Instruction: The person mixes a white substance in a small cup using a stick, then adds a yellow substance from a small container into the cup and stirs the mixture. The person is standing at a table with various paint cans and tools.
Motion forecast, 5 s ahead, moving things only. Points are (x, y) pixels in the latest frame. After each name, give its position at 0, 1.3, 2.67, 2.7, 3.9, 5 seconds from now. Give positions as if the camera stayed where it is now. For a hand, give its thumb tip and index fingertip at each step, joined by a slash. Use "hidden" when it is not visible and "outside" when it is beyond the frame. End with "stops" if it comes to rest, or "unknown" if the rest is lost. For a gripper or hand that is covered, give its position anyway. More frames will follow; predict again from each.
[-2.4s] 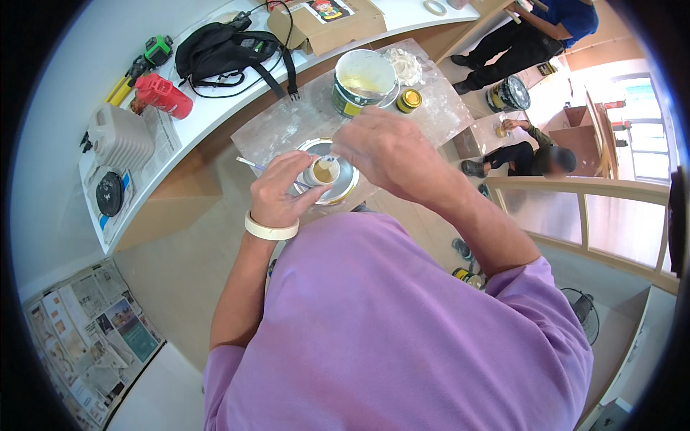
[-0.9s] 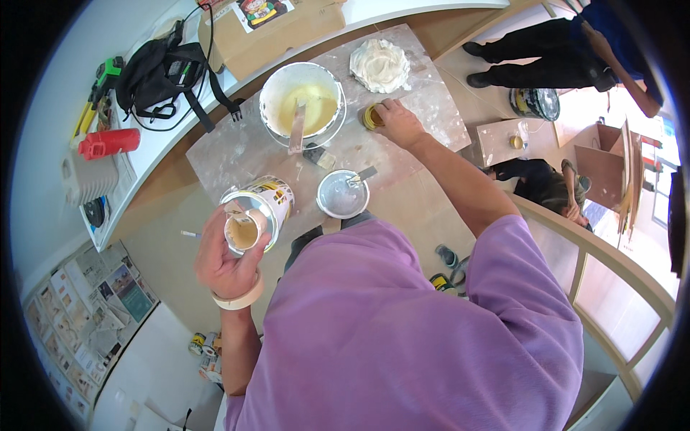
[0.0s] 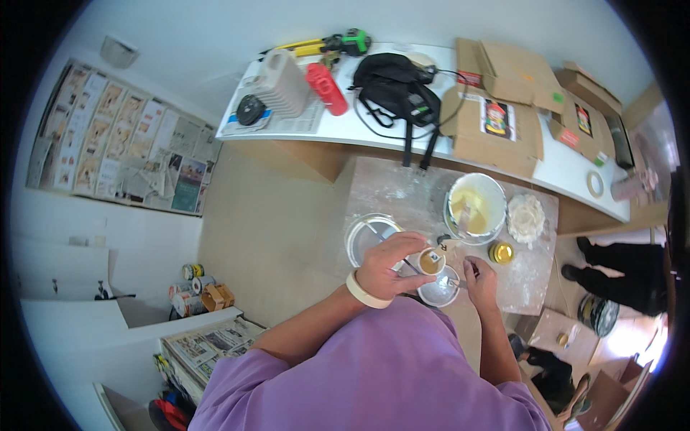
small paper cup: (430, 262) (362, 268) (450, 261) (453, 265) (511, 368) (584, 335)
wooden stirring stick: (437, 254) (370, 267) (465, 261) (467, 265) (519, 366) (591, 328)
left hand: (428, 277)/(428, 245) (351, 280)/(358, 251) (438, 272)/(462, 260) (440, 274)/(465, 262) (496, 375)/(521, 367) (580, 344)/(586, 326)
right hand: (467, 264)/(469, 260) (380, 345)/(384, 345) (391, 333)/(389, 338) (393, 336)/(390, 340) (409, 363)/(403, 363) (557, 344)/(549, 352)

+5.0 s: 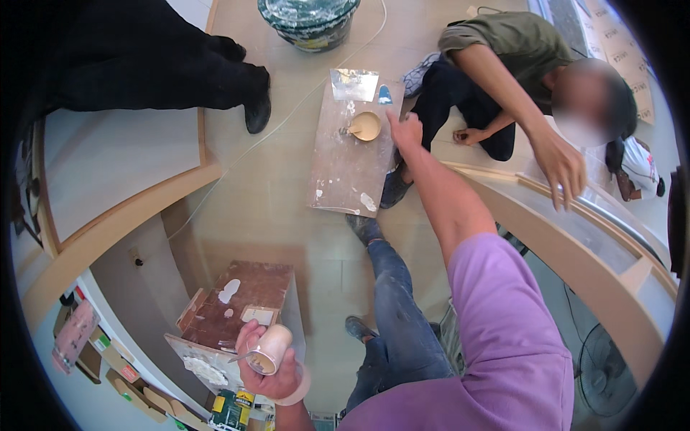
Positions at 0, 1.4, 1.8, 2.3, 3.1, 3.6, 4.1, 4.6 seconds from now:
small paper cup: (270, 350) outside outside outside outside stops
wooden stirring stick: (244, 357) outside outside outside outside stops
small blue scraper: (385, 95) (362, 317) (288, 416) (247, 386) (253, 374) (254, 378) (246, 368) (235, 374)
left hand: (295, 350)/(251, 332) outside outside outside outside stops
right hand: (386, 112)/(407, 116) (367, 315)/(366, 307) (284, 416)/(287, 407) (244, 387)/(248, 380) (247, 374)/(255, 371) (246, 376)/(254, 375) (238, 368)/(246, 365) (233, 375)/(230, 368)

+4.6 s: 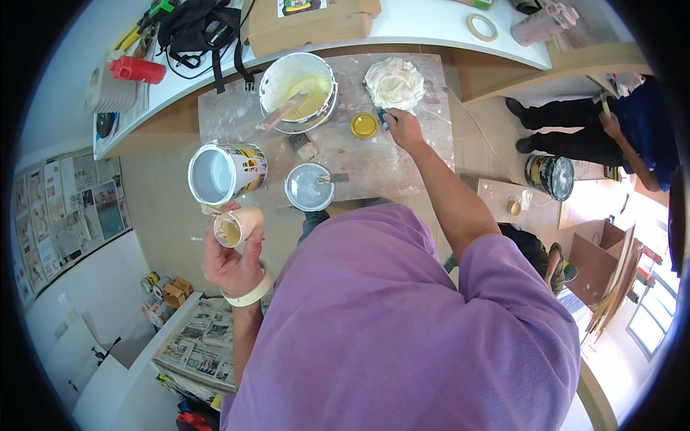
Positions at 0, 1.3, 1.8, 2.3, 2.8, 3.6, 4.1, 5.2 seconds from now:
small blue scraper: (384, 119) (374, 142) (374, 139) (372, 150) (364, 134) (374, 134) (360, 139) (395, 155)
round yellow tin lid: (364, 125) (364, 125) (364, 125) (364, 125) (364, 125) (364, 125) (364, 125) (393, 119)
small yellow paint tin: (364, 127) (358, 145) stops
right hand: (386, 117)/(388, 114) (377, 142)/(381, 141) (380, 139)/(382, 140) (372, 138)/(378, 141) (365, 127)/(372, 129) (370, 125)/(379, 127) (359, 136)/(361, 130) (398, 124)/(402, 119)

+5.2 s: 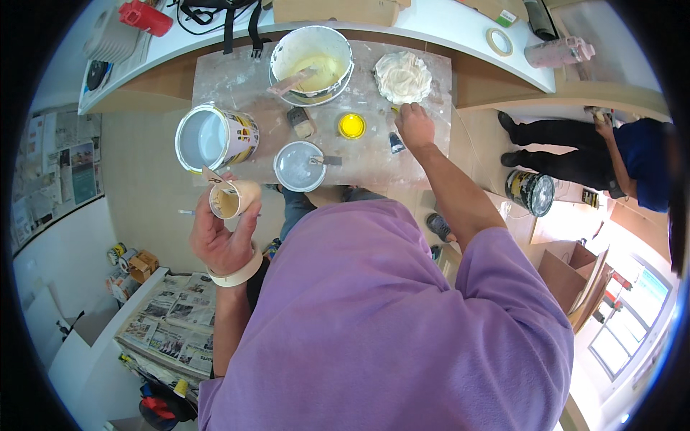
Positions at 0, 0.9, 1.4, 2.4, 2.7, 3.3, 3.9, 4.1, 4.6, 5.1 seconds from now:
small paper cup: (233, 198) (242, 183) (262, 190) (294, 165) (303, 151) (319, 138) (333, 139) (334, 137) (344, 135) (346, 137)
wooden stirring stick: (213, 178) (223, 160) (257, 169) (293, 150) (303, 138) (319, 124) (331, 125) (333, 124) (344, 127) (349, 128)
metal putty knife: (328, 161) (328, 161) (328, 161) (367, 129) (367, 125) (373, 128) (372, 133) (375, 132) (371, 135) (369, 139)
left hand: (252, 206)/(223, 179) (260, 191)/(235, 167) (279, 199)/(257, 176) (305, 173)/(283, 159) (313, 161)/(293, 148) (329, 147)/(309, 134) (342, 147)/(324, 138) (343, 146)/(324, 137) (350, 144)/(333, 132) (353, 145)/(335, 132)
right hand: (399, 116)/(403, 113) (337, 368)/(305, 394) (353, 155)/(354, 142) (375, 134)/(378, 132) (371, 129)/(376, 128) (381, 132)/(379, 132) (380, 139)/(380, 135) (383, 138)/(384, 135) (383, 140)/(381, 139) (380, 144)/(380, 137)

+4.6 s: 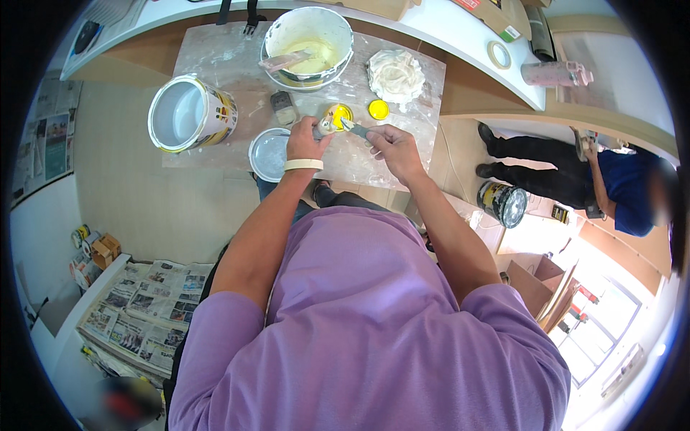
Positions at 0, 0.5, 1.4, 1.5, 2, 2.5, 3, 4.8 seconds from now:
small paper cup: (328, 126) (330, 128) (333, 124) (333, 125) (331, 126) (326, 123) (310, 130) (307, 131)
wooden stirring stick: (329, 117) (334, 119) (337, 115) (337, 115) (336, 115) (331, 112) (313, 118) (310, 118)
metal putty knife: (357, 129) (356, 132) (365, 133) (365, 133) (361, 134) (361, 123) (343, 112) (343, 111)
left hand: (332, 136)/(316, 122) (336, 138)/(319, 122) (338, 135)/(323, 116) (338, 135)/(323, 117) (338, 136)/(322, 118) (335, 133)/(318, 115) (319, 140)/(302, 124) (317, 142)/(299, 124)
right hand: (370, 136)/(367, 134) (369, 138)/(368, 132) (370, 141)/(369, 132) (370, 141)/(369, 132) (368, 140)/(367, 132) (374, 130)/(370, 131) (352, 116)/(352, 113) (350, 112)/(353, 113)

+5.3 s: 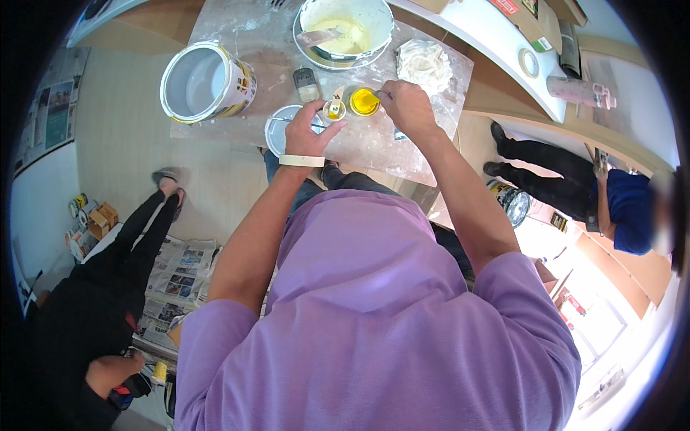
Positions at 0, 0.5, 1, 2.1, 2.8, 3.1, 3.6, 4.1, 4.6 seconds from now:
small paper cup: (334, 111) (334, 111) (334, 112) (338, 111) (316, 127) (313, 135) (311, 145) (308, 149) (319, 148)
wooden stirring stick: (337, 98) (338, 98) (337, 99) (340, 102) (319, 115) (316, 122) (313, 133) (310, 137) (323, 137)
metal putty knife: (377, 95) (382, 94) (380, 93) (381, 96) (386, 99) (396, 110) (372, 119) (373, 122) (386, 109)
left hand: (342, 124)/(325, 104) (344, 124)/(325, 104) (342, 126)/(325, 103) (342, 132)/(325, 106) (327, 137)/(306, 117) (321, 147)/(302, 128) (321, 155)/(302, 137) (318, 160)/(301, 142) (326, 158)/(312, 141)
right hand: (382, 97)/(384, 96) (382, 93)/(386, 94) (383, 93)/(386, 93) (381, 96)/(385, 94) (389, 105)/(387, 95) (389, 109)/(390, 104) (378, 129)/(376, 124) (390, 144)/(387, 142) (395, 113)/(395, 118)

